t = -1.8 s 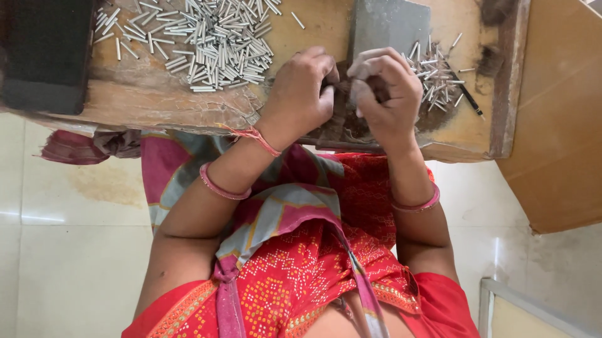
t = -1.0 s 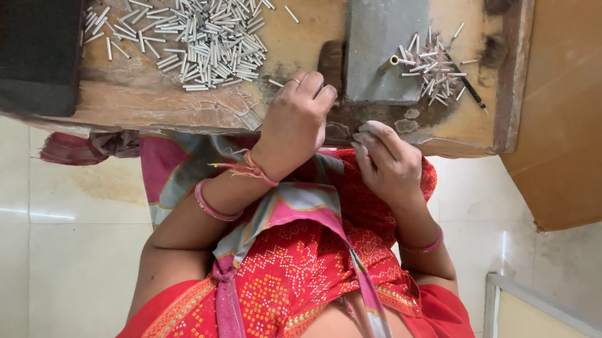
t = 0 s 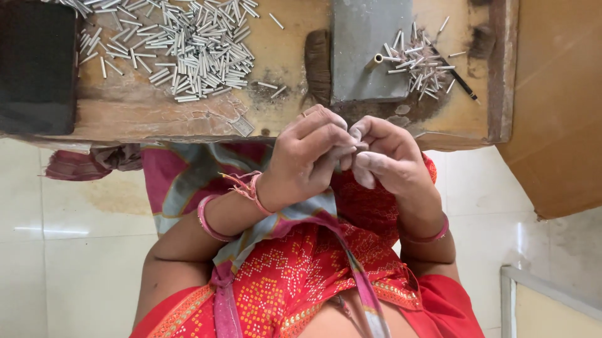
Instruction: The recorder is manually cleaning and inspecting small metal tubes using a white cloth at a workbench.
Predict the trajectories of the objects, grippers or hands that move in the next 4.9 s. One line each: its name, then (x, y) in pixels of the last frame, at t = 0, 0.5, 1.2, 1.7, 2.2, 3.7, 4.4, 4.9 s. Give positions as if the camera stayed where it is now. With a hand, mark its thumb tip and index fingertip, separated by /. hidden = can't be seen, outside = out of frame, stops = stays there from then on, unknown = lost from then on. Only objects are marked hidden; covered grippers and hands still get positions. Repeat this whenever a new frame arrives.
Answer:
small silver metal tube: (278, 92) (278, 92) hidden hidden hidden (338, 168) (342, 169) (357, 178)
left hand: (343, 147)/(349, 142) (341, 156)/(339, 155) (299, 119)/(310, 103) (343, 157)/(352, 141) (351, 174)/(354, 160) (346, 173)/(340, 168) (346, 174)/(340, 168) (353, 180)/(350, 178)
right hand: (360, 155)/(356, 144) (353, 152)/(358, 148) (358, 135)/(363, 132) (365, 144)/(360, 144) (358, 170)/(355, 161) (364, 172)/(364, 168) (359, 180)/(369, 159) (360, 180)/(369, 171)

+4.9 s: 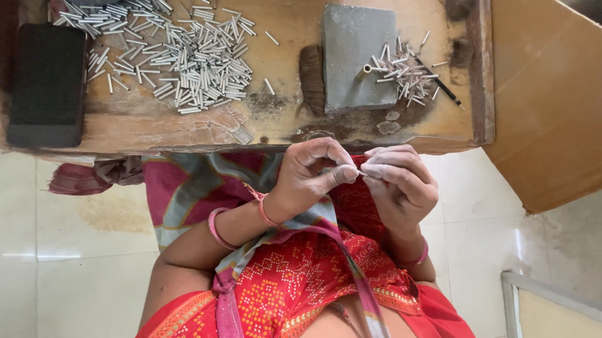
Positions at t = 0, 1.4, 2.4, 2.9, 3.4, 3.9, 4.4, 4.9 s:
left hand: (353, 173)/(349, 171) (357, 178)/(344, 177) (354, 180)/(342, 181) (353, 175)/(343, 175) (353, 174)/(345, 175) (354, 174)/(342, 176) stops

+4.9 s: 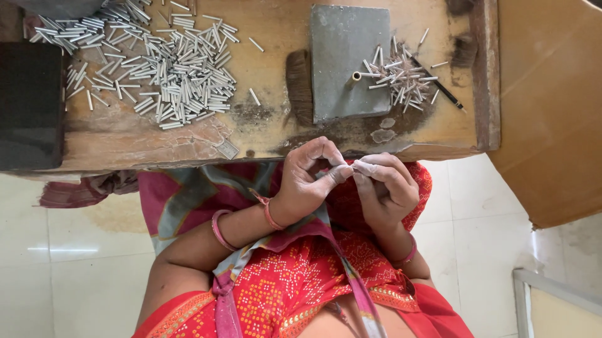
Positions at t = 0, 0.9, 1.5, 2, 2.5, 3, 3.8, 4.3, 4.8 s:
small silver metal tube: (351, 165) (340, 161) (342, 163) (409, 82) hidden hidden hidden hidden hidden
left hand: (349, 170)/(339, 170) (342, 165)/(332, 168) (345, 173)/(333, 172) (300, 129)/(290, 81) (291, 118)/(281, 63) (280, 96)/(284, 76) (304, 114)/(308, 97) (311, 105)/(310, 92) (322, 152)/(338, 140)
right hand: (358, 170)/(362, 167) (350, 170)/(350, 158) (351, 166)/(349, 162) (417, 84)/(420, 83) (318, 101)/(314, 92) (300, 92)/(297, 85) (342, 135)/(340, 130) (338, 144)/(337, 138) (347, 144)/(342, 138)

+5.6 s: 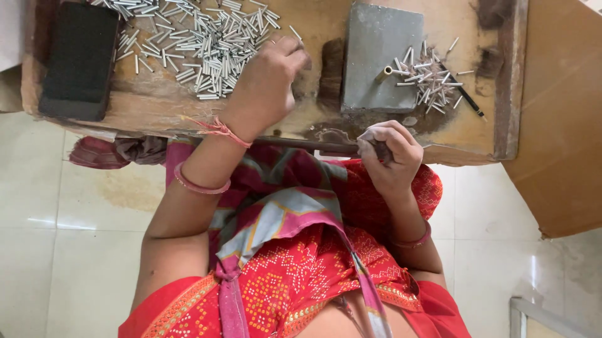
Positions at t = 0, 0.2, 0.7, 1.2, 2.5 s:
left hand: (285, 80)/(305, 67) (282, 82)/(294, 73) (346, 118)/(353, 111) (357, 148)/(364, 123) (361, 149)/(354, 145)
right hand: (362, 139)/(367, 138) (361, 134)/(367, 132) (369, 120)/(366, 119) (370, 135)/(367, 132) (380, 149)/(381, 144)

